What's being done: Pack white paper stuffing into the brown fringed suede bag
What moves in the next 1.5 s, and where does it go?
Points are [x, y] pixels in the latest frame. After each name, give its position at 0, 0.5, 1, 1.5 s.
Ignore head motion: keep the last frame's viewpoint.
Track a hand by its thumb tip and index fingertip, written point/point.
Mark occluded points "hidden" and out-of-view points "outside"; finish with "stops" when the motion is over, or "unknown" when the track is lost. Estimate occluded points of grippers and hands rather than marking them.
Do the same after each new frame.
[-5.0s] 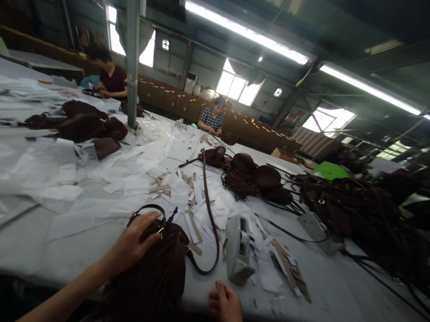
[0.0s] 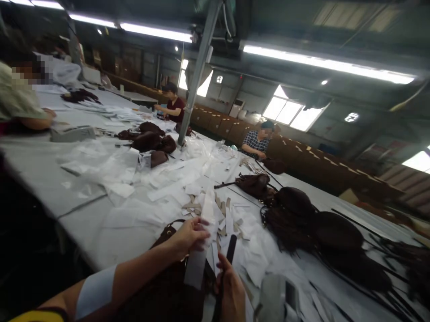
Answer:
white paper strip: [202, 240] [195, 276] [191, 277] [193, 273]
long brown shoulder strap: [228, 259] [209, 301] [222, 311] outside
left hand: [212, 233]/[207, 225] [197, 291]/[194, 297] [196, 278]/[191, 297] [199, 272]/[195, 288]
right hand: [228, 269]/[220, 258] [198, 290]/[194, 288] outside/[224, 306] outside

